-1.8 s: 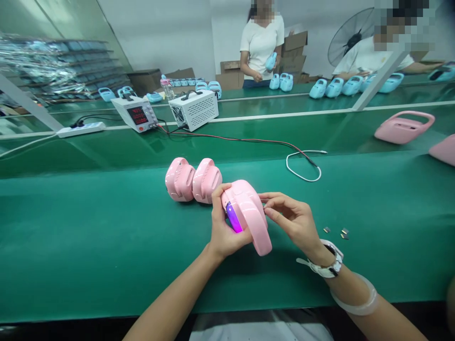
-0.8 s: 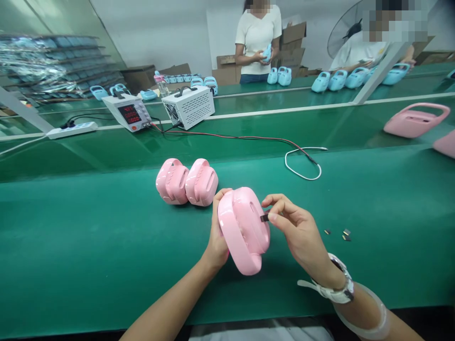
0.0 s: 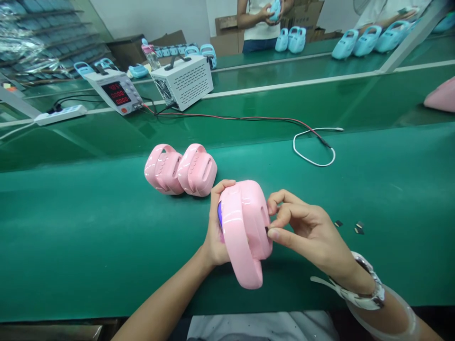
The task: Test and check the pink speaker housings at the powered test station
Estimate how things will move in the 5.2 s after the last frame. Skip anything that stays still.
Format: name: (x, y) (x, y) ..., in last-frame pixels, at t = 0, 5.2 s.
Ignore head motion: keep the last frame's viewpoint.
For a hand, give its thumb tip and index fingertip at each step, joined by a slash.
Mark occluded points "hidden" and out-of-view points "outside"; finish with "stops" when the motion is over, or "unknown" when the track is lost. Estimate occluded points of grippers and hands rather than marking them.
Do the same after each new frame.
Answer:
pink speaker with handle: (245, 229) (228, 239)
right hand: (264, 229)/(274, 236) (248, 240)/(251, 197)

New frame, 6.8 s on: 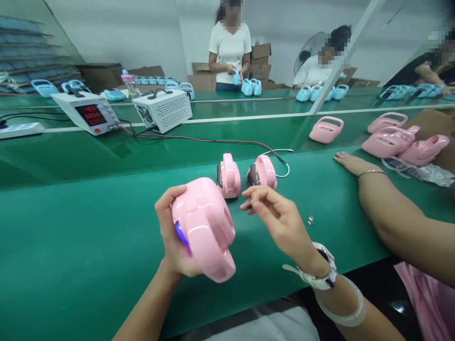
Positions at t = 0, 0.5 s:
right hand: (248, 199)/(249, 207) (220, 204)/(228, 212)

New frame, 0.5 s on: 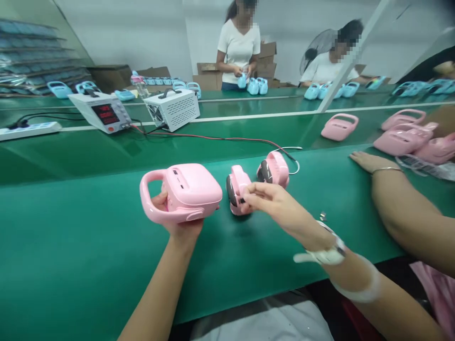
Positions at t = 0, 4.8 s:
right hand: (238, 193)/(245, 201) (289, 175)/(289, 174)

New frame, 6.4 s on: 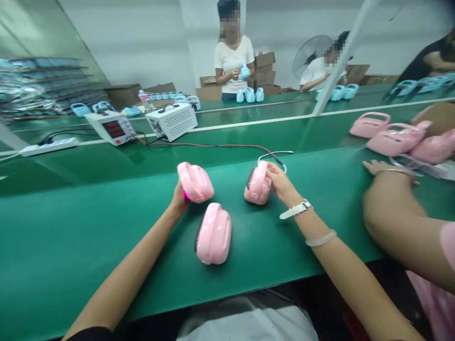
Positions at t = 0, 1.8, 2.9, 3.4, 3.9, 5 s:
pink speaker with handle: hidden (200, 194) (201, 194) (199, 194) (183, 180) (298, 141)
right hand: (259, 172)/(261, 165) (260, 172)/(263, 168) (260, 174)/(263, 167) (266, 165)/(271, 158) (156, 176)/(167, 155) unknown

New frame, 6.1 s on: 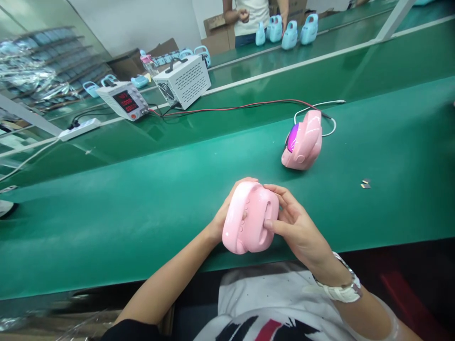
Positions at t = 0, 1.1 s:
pink speaker with handle: (250, 218) (236, 206)
right hand: (262, 219)/(264, 190) (300, 197)/(298, 203)

